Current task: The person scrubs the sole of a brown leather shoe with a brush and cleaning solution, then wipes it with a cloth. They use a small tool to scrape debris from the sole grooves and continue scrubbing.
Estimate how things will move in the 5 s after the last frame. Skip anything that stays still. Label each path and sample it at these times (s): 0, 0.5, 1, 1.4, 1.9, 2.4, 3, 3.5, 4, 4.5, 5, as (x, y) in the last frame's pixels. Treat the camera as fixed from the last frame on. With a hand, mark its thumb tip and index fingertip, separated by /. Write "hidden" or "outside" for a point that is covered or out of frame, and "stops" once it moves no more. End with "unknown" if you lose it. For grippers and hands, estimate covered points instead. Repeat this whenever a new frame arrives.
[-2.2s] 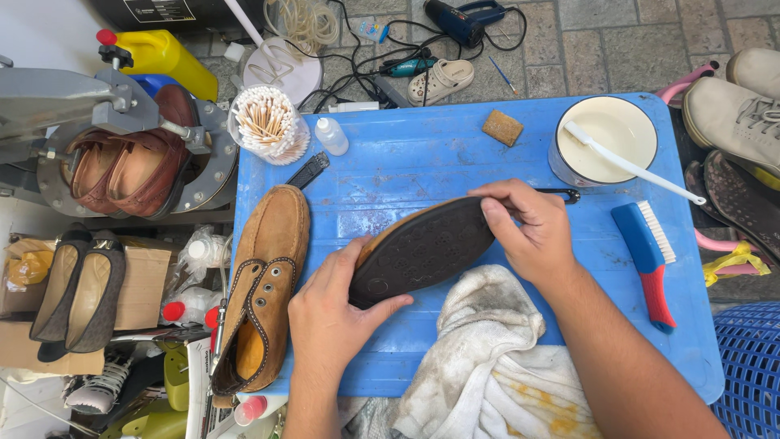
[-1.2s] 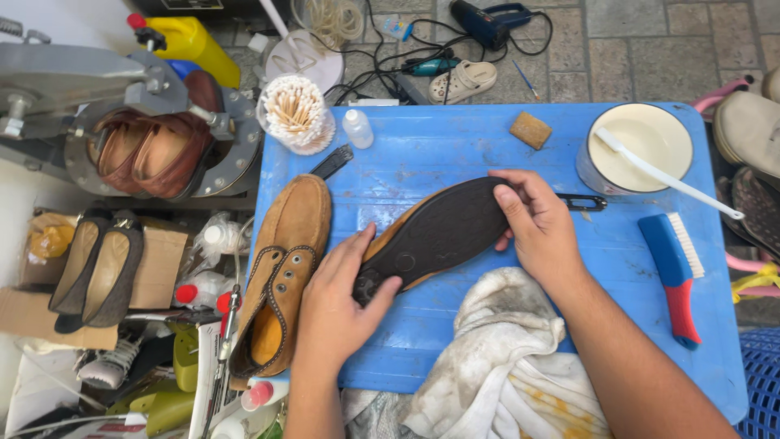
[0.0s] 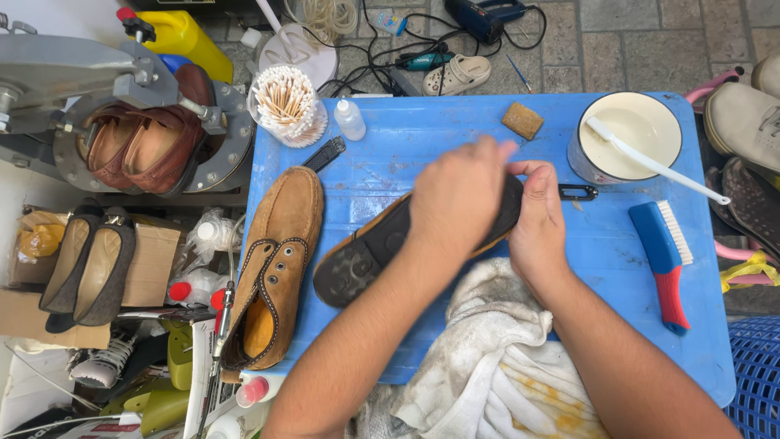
brown suede shoe with black sole: (402, 238) (397, 223) (411, 217) (437, 229) (396, 174) (452, 139) (428, 201) (427, 212) (414, 240) stops
left hand: (512, 147)/(487, 164) (500, 93)/(489, 96) (378, 187)/(369, 191) (397, 301)/(361, 231) (402, 263)/(331, 209) (439, 268)/(423, 225) (380, 241)/(306, 184) (353, 260)/(333, 241) (367, 292)/(324, 261) (340, 318)/(324, 284) (320, 342)/(306, 305)
right hand: (543, 173)/(509, 167) (467, 247)/(484, 154) (473, 200)/(478, 150) (497, 171)/(494, 155) (434, 234)/(453, 179) (440, 243)/(486, 140) (484, 236)/(469, 169) (482, 231)/(476, 160) (474, 246)/(475, 167) (469, 249)/(465, 173) (466, 245)/(480, 161)

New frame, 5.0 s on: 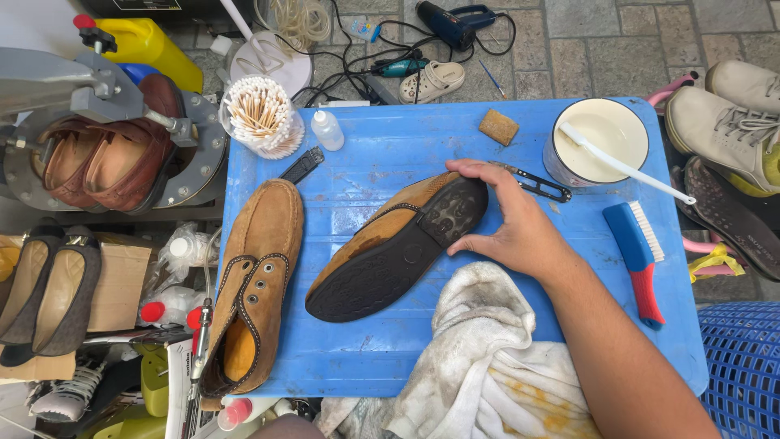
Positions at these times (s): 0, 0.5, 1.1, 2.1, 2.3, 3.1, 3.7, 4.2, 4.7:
brown suede shoe with black sole: (396, 248) (393, 249) (388, 239) (385, 237) (388, 234) (390, 236) (389, 232) stops
black thread snips: (534, 183) (534, 183) (534, 183) (534, 183) (534, 183) (517, 192) (472, 225) (485, 222) (485, 219)
left hand: (306, 360)/(292, 322) (337, 351)/(322, 318) (429, 261)/(420, 251) (421, 254)/(426, 239) (421, 240)/(422, 220) (434, 229)/(427, 215) (429, 228)/(424, 210) (410, 228)/(421, 210) (400, 201)/(406, 199)
right hand: (450, 254)/(462, 171) (448, 256)/(458, 176) (445, 253)/(450, 172) (444, 253)/(451, 171) (451, 248)/(460, 162) (512, 205)/(510, 178) (470, 243)/(462, 225) (482, 235)/(476, 219) (477, 233)/(472, 215)

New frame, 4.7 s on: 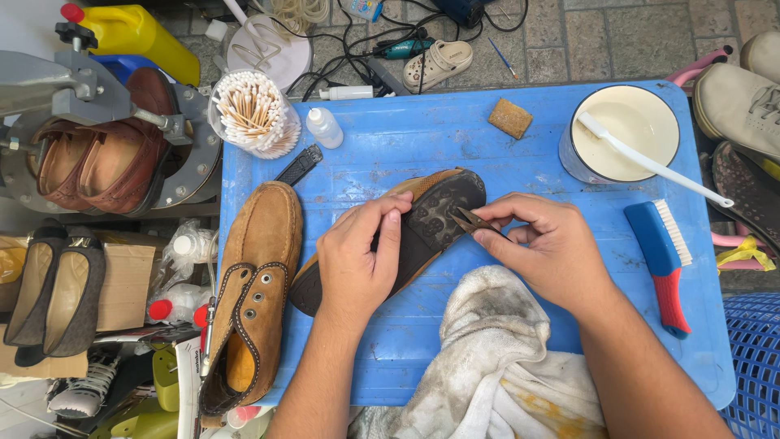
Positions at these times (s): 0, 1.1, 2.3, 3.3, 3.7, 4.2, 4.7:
left hand: (394, 208)/(402, 205) (442, 264)/(423, 194) (441, 265)/(424, 197) (440, 254)/(418, 189) stops

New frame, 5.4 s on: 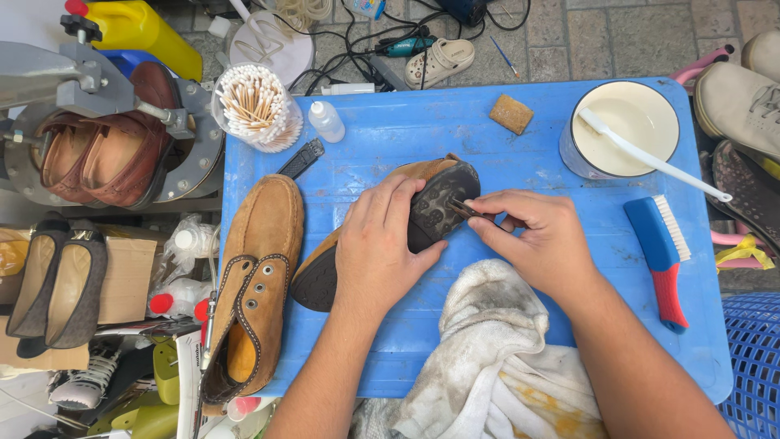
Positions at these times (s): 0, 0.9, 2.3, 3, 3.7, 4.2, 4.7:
black thread snips: (486, 217) (490, 219) (489, 221) (506, 199) stops
right hand: (473, 225)/(471, 205) (483, 229)/(477, 206) (484, 231)/(477, 213) (493, 205)/(489, 182) stops

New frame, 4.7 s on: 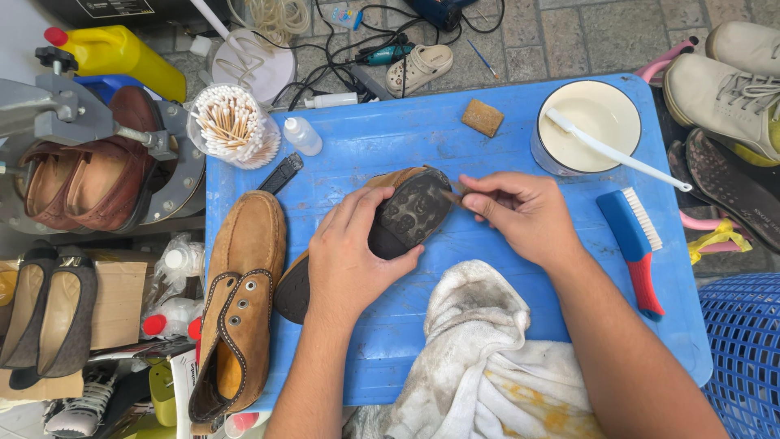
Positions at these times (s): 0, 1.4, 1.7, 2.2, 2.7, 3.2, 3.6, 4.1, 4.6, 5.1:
brown suede shoe with black sole: (364, 241) (377, 253) (374, 249) (374, 252) (373, 253) (380, 261) (372, 257) (366, 257) (364, 254) (361, 247)
black thread snips: (479, 201) (566, 257) stops
blue and red scrub brush: (633, 249) (633, 249) (633, 249) (633, 249) (633, 249) (645, 241) (636, 145) (590, 141) (618, 137) (467, 231)
left hand: (417, 250)/(388, 193) (421, 263)/(400, 216) (425, 262)/(409, 222) (427, 269)/(427, 199) (432, 267)/(444, 250) (433, 230)/(433, 210) (410, 298)/(390, 222) (403, 291)/(367, 219) (405, 281)/(360, 207) (410, 270)/(360, 201)
right hand: (468, 208)/(461, 187) (451, 236)/(453, 182) (444, 190)/(450, 194) (444, 199)/(454, 196) (627, 255)/(652, 247) (656, 271)/(683, 260) (652, 162)/(651, 147) (585, 165)/(602, 134) (604, 160)/(640, 126) (461, 257)/(477, 214)

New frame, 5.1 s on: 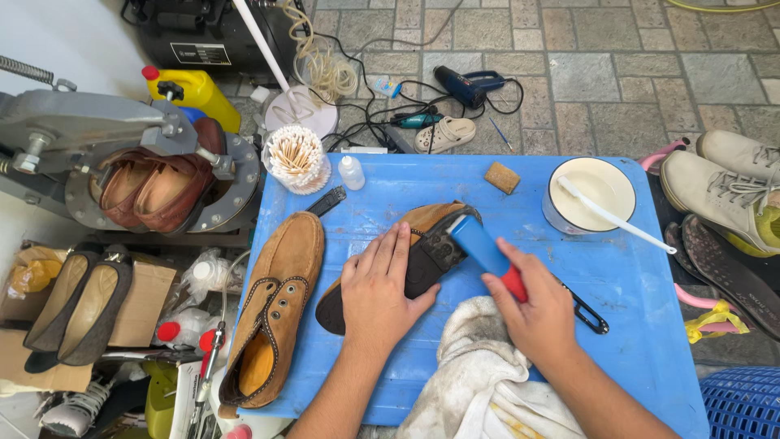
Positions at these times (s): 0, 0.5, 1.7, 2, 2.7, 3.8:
blue and red scrub brush: (492, 259) (471, 258) (459, 263) (463, 262) (481, 238) (468, 249)
right hand: (485, 280)/(503, 243) (467, 284)/(482, 248) (459, 288)/(466, 254) (462, 286)/(471, 251) (474, 259)/(489, 229) (468, 275)/(475, 239)

